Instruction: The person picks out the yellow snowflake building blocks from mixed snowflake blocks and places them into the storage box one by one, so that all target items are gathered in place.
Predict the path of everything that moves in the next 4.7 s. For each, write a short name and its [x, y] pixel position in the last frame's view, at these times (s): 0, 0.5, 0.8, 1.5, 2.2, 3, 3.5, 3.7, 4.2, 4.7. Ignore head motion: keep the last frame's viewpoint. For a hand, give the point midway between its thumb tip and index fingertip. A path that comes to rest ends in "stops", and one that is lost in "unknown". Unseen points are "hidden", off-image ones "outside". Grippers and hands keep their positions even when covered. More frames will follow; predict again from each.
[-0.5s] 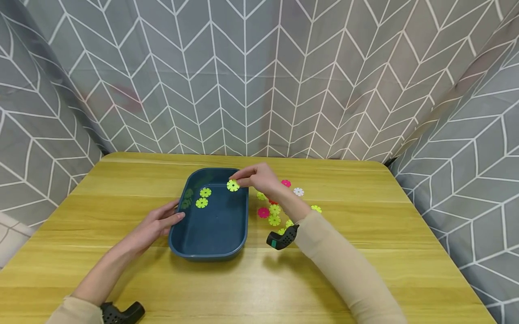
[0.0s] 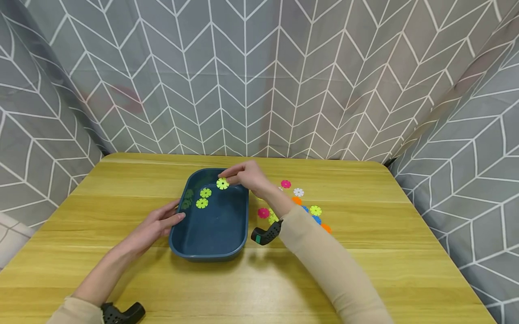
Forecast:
yellow snowflake block: [222, 184] [205, 186] [201, 191] [201, 200] [199, 213] stops
right hand: [221, 178] [205, 181] [201, 186] [200, 195] [195, 206] [196, 204] [196, 203] [195, 201] [197, 190] [211, 190]

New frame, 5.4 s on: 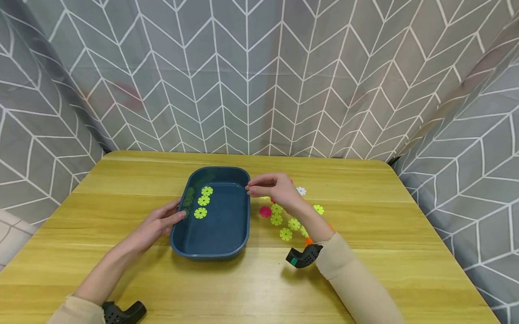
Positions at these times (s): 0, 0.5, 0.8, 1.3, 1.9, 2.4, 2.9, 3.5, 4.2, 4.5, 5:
yellow snowflake block: [319, 210] [319, 210] [319, 210] [319, 210] [319, 210] [318, 210] [319, 210] [319, 208] [317, 205] [311, 205] [288, 199]
right hand: [248, 188] [281, 191] [294, 193] [314, 199] [319, 206] [318, 210] [318, 210] [318, 208] [318, 204] [313, 203] [288, 197]

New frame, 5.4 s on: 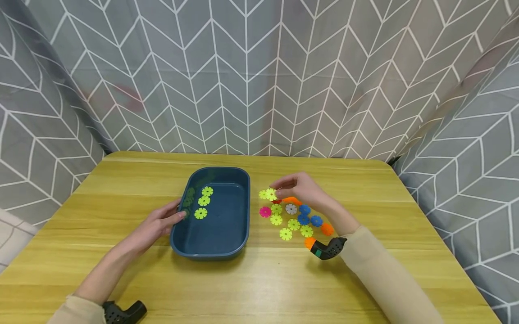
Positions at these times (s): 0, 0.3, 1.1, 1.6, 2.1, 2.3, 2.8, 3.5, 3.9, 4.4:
yellow snowflake block: [271, 194] [258, 191] [230, 188] [212, 187] [203, 189] [201, 193] [197, 205] [198, 223] stops
right hand: [271, 192] [258, 188] [229, 184] [212, 183] [203, 186] [201, 190] [195, 202] [194, 218] [194, 214] [193, 212]

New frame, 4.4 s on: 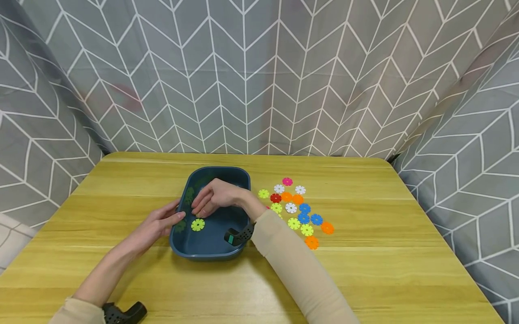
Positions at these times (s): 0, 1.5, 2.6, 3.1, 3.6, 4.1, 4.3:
right hand: [192, 212] [223, 180] [264, 191] stops

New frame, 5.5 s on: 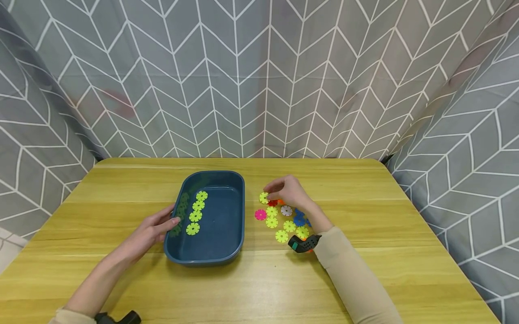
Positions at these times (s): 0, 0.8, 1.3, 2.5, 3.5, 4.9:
yellow snowflake block: [264, 198] [262, 196] [260, 195] [225, 187] [194, 194] [191, 211]
right hand: [264, 195] [262, 192] [261, 190] [224, 182] [193, 191] [188, 206]

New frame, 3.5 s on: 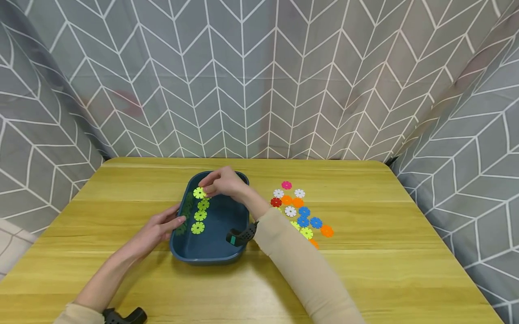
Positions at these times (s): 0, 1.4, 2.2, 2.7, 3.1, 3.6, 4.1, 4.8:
yellow snowflake block: [200, 193] [196, 209] [191, 226] [192, 236] [193, 241] stops
right hand: [198, 189] [194, 205] [186, 221] [186, 231] [186, 233] [184, 230] [183, 223] [218, 198]

